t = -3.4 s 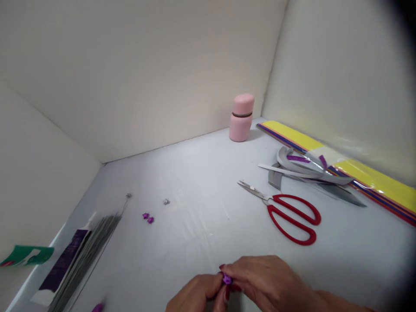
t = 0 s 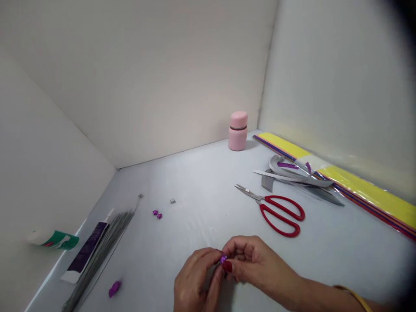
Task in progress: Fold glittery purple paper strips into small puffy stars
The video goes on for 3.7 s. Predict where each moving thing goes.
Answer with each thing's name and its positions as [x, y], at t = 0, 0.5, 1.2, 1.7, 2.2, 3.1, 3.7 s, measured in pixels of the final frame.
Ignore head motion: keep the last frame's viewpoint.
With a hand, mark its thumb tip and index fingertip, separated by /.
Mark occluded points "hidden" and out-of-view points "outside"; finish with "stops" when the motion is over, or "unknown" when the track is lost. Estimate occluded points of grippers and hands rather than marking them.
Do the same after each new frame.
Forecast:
small purple paper star: [223, 259] [223, 249] [221, 259] [220, 255] [220, 252] [220, 255] [227, 265]
left hand: [217, 265]/[224, 259] [216, 259]/[223, 256] [219, 263]/[226, 255] [220, 262]/[224, 252] [218, 261]/[221, 245] [215, 264]/[220, 255] [222, 270]/[228, 267]
right hand: [221, 267]/[222, 264] [222, 245]/[220, 262] [218, 261]/[221, 266] [221, 245]/[221, 263] [223, 247]/[222, 262] [226, 258]/[214, 255] [230, 267]/[226, 268]

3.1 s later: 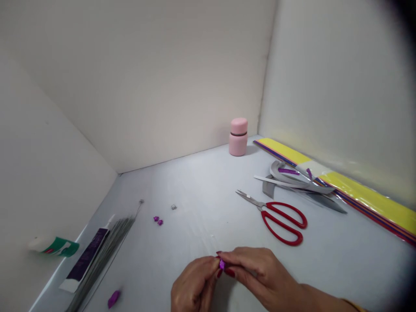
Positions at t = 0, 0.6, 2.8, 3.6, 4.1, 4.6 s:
small purple paper star: [222, 264] [229, 275] [225, 266] [226, 262] [225, 266] [222, 263]
left hand: [217, 274]/[222, 265] [224, 281]/[229, 278] [222, 275]/[228, 269] [218, 273]/[221, 269] [219, 282]/[229, 274] [219, 269]/[225, 265]
right hand: [228, 268]/[216, 264] [232, 278]/[227, 279] [233, 269]/[224, 271] [225, 258]/[227, 273] [225, 259]/[231, 278] [224, 257]/[224, 279]

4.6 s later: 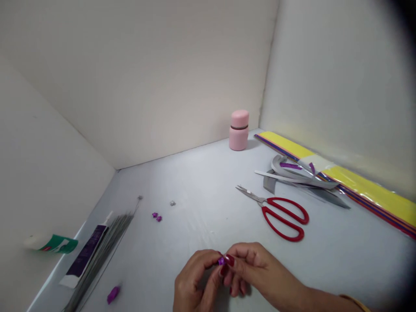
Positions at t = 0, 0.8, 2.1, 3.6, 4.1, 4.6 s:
small purple paper star: [222, 261] [147, 231] [150, 221] stops
left hand: [219, 267]/[225, 262] [147, 230]/[149, 223] [164, 237]/[169, 224] unknown
right hand: [224, 255]/[223, 276] [220, 264]/[221, 275] [221, 265]/[222, 282] [297, 176]/[294, 167] [289, 176]/[287, 168] [239, 233]/[232, 257]

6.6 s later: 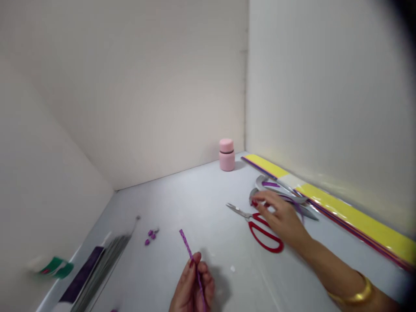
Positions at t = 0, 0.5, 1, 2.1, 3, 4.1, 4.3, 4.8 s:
glittery purple paper strip: [197, 273] [200, 277] [192, 259] [213, 264] [218, 265] [222, 263] [223, 269] [230, 279]
glittery purple paper strip: [286, 205] [277, 199] stops
left hand: [203, 266]/[197, 257] [182, 260]/[183, 252] [166, 258]/[175, 251] [207, 273]/[212, 257] [209, 275]/[216, 267] [221, 269]/[221, 268] [227, 271]/[229, 279] [226, 273]/[227, 269]
right hand: [254, 202]/[249, 201] [212, 293]/[220, 296] [222, 254]/[222, 264] [225, 261]/[217, 268] [228, 255]/[218, 260] [220, 261]/[223, 262] [220, 265]/[222, 263] [221, 267]/[221, 267]

